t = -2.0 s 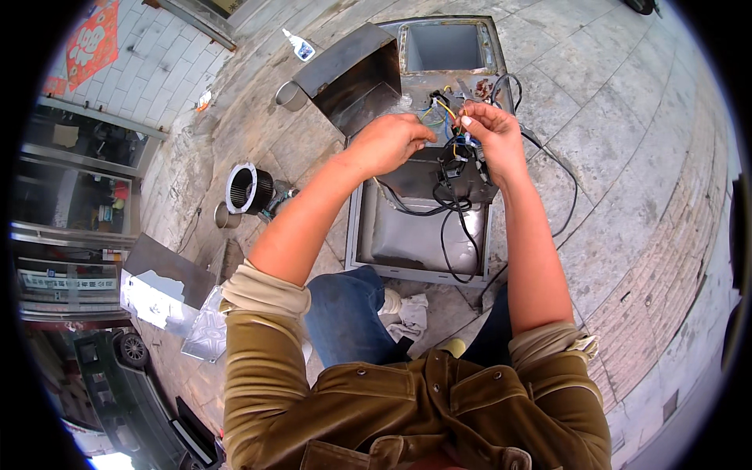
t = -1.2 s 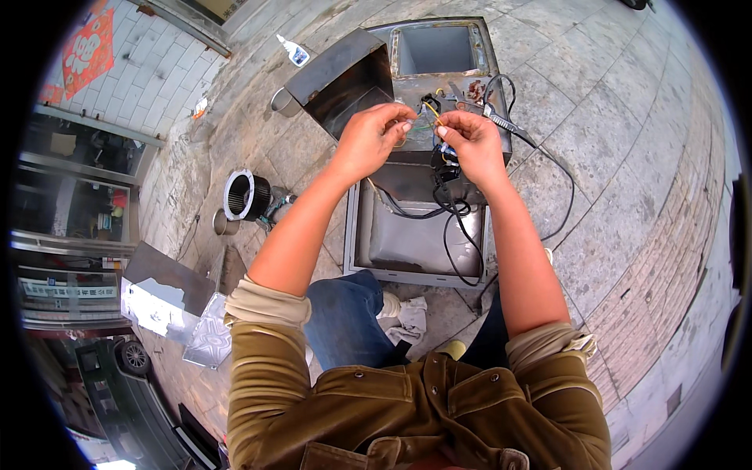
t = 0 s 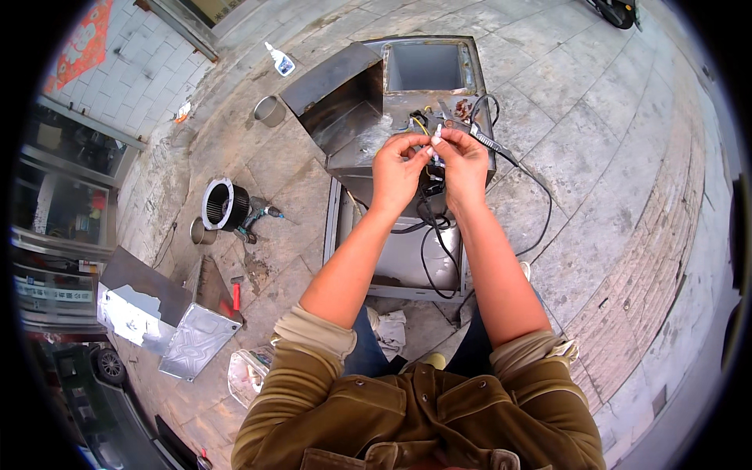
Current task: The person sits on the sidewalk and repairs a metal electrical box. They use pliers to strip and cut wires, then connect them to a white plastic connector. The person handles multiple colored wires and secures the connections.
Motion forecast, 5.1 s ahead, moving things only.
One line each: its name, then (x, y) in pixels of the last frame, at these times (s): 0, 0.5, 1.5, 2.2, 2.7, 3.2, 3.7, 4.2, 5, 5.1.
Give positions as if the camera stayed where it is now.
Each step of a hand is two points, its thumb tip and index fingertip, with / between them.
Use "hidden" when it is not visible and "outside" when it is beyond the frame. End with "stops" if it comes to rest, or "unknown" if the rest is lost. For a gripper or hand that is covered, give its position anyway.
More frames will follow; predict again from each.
dark wire-stripping pliers: (470, 129) (458, 136) (449, 149) (443, 160) (440, 164) (444, 161) (480, 131) (472, 132) (458, 247) (454, 252)
bundle of colored wires: (428, 135) (422, 153) (426, 150) (430, 142) (432, 142) (432, 141) (425, 152) (416, 149) stops
black power cable: (431, 228) (431, 228) (431, 228) (431, 228) (431, 228) (431, 228) (431, 228) (431, 228) (408, 224) (403, 224)
white plastic wire connector: (436, 140) (413, 144) (430, 149) (430, 155) (430, 156) (430, 155) (413, 143) (399, 150) hidden hidden
left hand: (428, 153)/(425, 143) (410, 147)/(413, 142) (415, 156)/(416, 152) (417, 160)/(418, 155) (419, 159)/(420, 154) (422, 158)/(421, 153) (410, 151)/(415, 150) (389, 156)/(390, 149) (369, 195)/(382, 188) (366, 194)/(378, 187)
right hand: (434, 139)/(437, 134) (460, 154)/(481, 125) (437, 168)/(433, 168) (438, 181)/(440, 176) (433, 185)/(437, 180) (430, 190)/(434, 180) (462, 150)/(499, 122) (456, 152)/(489, 117) (449, 262)/(447, 239) (445, 269)/(442, 249)

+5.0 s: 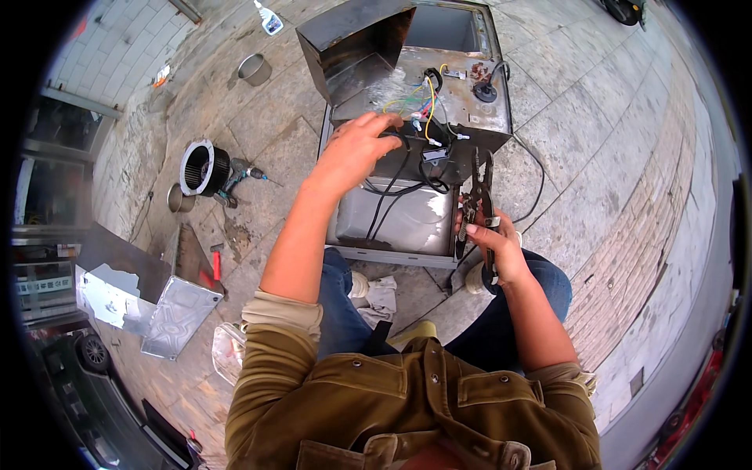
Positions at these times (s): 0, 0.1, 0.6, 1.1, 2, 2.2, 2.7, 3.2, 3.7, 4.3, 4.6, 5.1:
dark wire-stripping pliers: (478, 209) (472, 214) (468, 218) (467, 220) (492, 202) (505, 199) (540, 196) (516, 199) (500, 199) (498, 199) (498, 198) (540, 190)
black power cable: (402, 186) (397, 187) (395, 187) (406, 186) (448, 225) (442, 238) (471, 218) (453, 221) (447, 229) (446, 231) (443, 231) (430, 230)
left hand: (380, 149)/(395, 142) (377, 147)/(391, 140) (377, 143)/(391, 137) (406, 153)/(415, 142) (475, 183)/(478, 177) (491, 182)/(496, 175) (514, 169)/(515, 162) (493, 155)/(491, 150) (486, 158)/(487, 152) (489, 163)/(488, 156) (495, 172)/(487, 161) (491, 176)/(472, 160)
right hand: (468, 224)/(462, 200) (461, 231)/(455, 211) (458, 239)/(450, 220) (457, 241)/(449, 221) (477, 209)/(478, 199) (490, 205)/(488, 193) (526, 197)/(514, 195) (504, 210)/(492, 192) (482, 219)/(476, 202) (473, 218)/(481, 204) (475, 219)/(486, 206) (517, 195)/(521, 196)

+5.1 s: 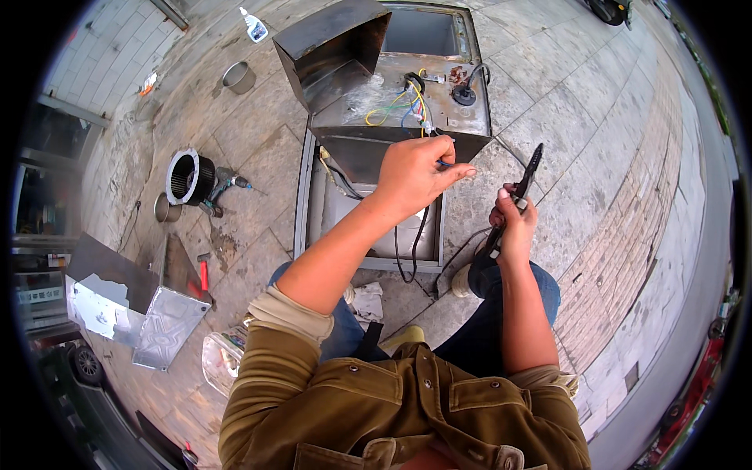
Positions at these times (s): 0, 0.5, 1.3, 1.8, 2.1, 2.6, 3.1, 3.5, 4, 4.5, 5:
dark wire-stripping pliers: (521, 190) (526, 128) hidden hidden hidden (470, 76) stops
black power cable: (411, 235) (415, 219) (389, 194) (387, 192) (383, 185) (395, 178) (397, 177) (396, 177) (395, 178) (399, 178) (401, 180)
left hand: (469, 178)/(449, 163) (413, 183)/(412, 176) (382, 139)/(386, 137) (389, 130)/(392, 132) (385, 117)/(386, 117) (409, 118)/(410, 117) (399, 108)/(397, 106) (403, 108)/(402, 100) (402, 106)/(415, 93) (404, 104)/(413, 95) (404, 107)/(402, 100)
right hand: (498, 196)/(502, 197) (501, 130)/(516, 122) (450, 91)/(462, 73) (415, 116)/(404, 109) (408, 101)/(408, 96) (415, 92)/(413, 93) (407, 111)/(405, 113) (412, 107)/(406, 109) (419, 106)/(416, 110) (418, 107)/(413, 109) (415, 113)/(413, 109)

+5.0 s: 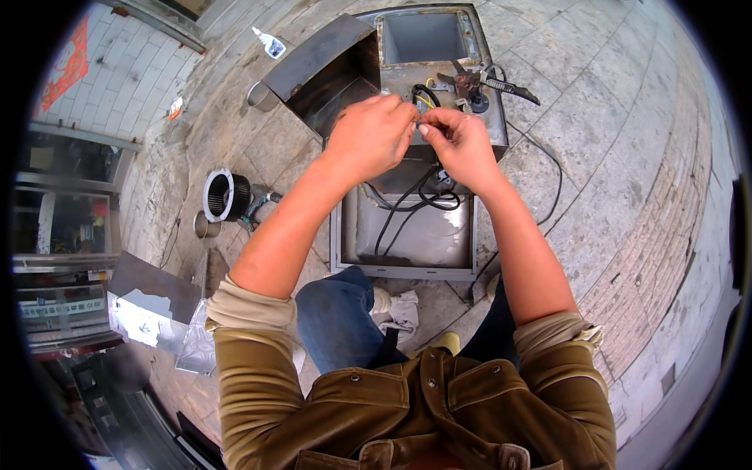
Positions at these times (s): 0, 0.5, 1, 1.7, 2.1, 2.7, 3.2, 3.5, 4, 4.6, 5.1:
bundle of colored wires: (422, 115) (423, 114) (431, 114) (410, 106) (405, 112) (405, 115) (403, 118) stops
black power cable: (415, 202) (414, 199) (411, 204) (405, 193) stops
left hand: (410, 126)/(407, 120) (410, 135)/(405, 118) (403, 114)/(396, 103) (405, 108)/(404, 102) (403, 103)/(400, 97) (402, 105)/(400, 99) (397, 105)/(400, 96) (398, 106)/(397, 101) (399, 107)/(396, 112) (397, 112)/(401, 102) (404, 107)/(400, 108)
right hand: (423, 130)/(421, 126) (426, 130)/(425, 124) (449, 110)/(444, 112) (417, 97)/(418, 94) (415, 103)/(415, 98) (412, 109)/(412, 100) (411, 109)/(413, 102) (409, 109)/(412, 104) (411, 113)/(410, 107) (413, 111)/(413, 103) (414, 110)/(416, 103)

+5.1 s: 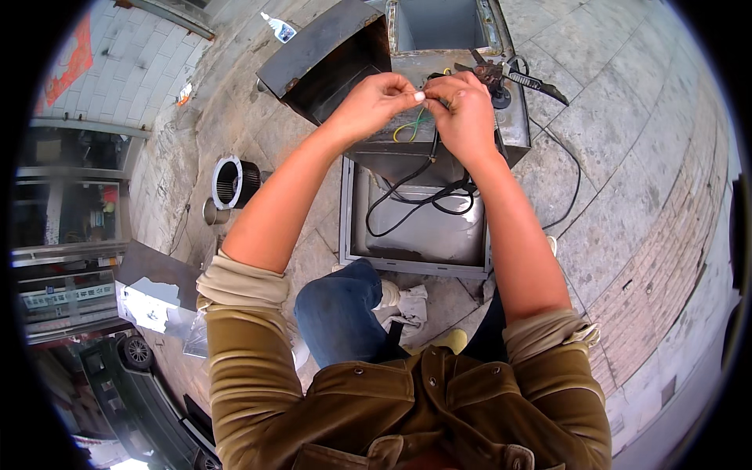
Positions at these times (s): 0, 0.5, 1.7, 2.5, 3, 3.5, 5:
bundle of colored wires: (417, 115) (415, 117) (416, 114) (414, 114) (415, 113) (414, 115) (437, 102)
left hand: (417, 98)/(413, 100) (416, 96)/(412, 99) (411, 100)/(409, 94) (415, 94)/(411, 100) (410, 102)/(404, 98) (409, 93)/(404, 89) (364, 152)/(358, 146)
right hand: (429, 102)/(430, 94) (426, 103)/(427, 96) (424, 102)/(425, 95) (425, 102)/(426, 95) (423, 102)/(425, 95) (424, 101)/(425, 95) (442, 86)/(446, 79)

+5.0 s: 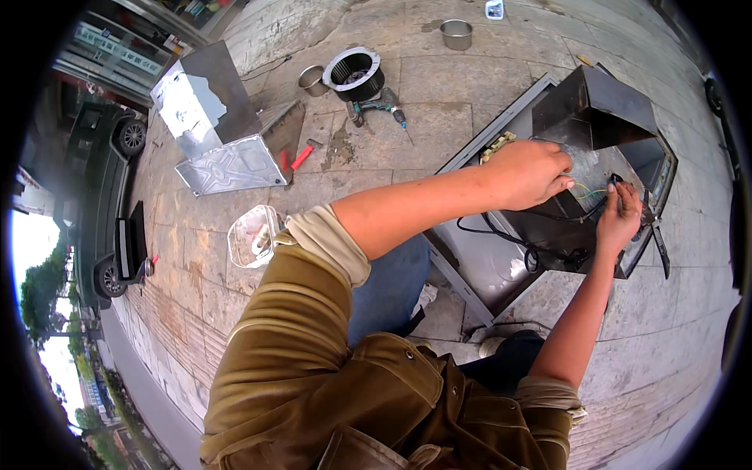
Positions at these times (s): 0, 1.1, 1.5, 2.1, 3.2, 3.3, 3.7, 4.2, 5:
black power cable: (529, 241) (578, 204) (587, 224) (600, 256) (582, 249) (585, 250) (572, 262) (519, 230) (539, 243)
white plastic tub of parts: (255, 236) (255, 236) (258, 240) (277, 252) (278, 246) stops
white plastic wire connector: hidden hidden hidden hidden hidden hidden hidden (288, 206) (608, 176)
left hand: (559, 180)/(553, 169) (283, 231)/(280, 231) (287, 246)/(288, 246) (287, 229)/(289, 232) (317, 247)/(320, 244) (320, 246)/(322, 243) (318, 246)/(316, 242) (288, 203)/(291, 198) (607, 169)/(608, 166)
right hand: (614, 187)/(619, 186) (645, 181)/(655, 183) (643, 181)/(652, 181) (652, 188)/(660, 186) (646, 189)/(656, 184) (649, 193)/(659, 187) (649, 194)/(659, 191) (618, 184)/(624, 184) (603, 187)/(608, 185)

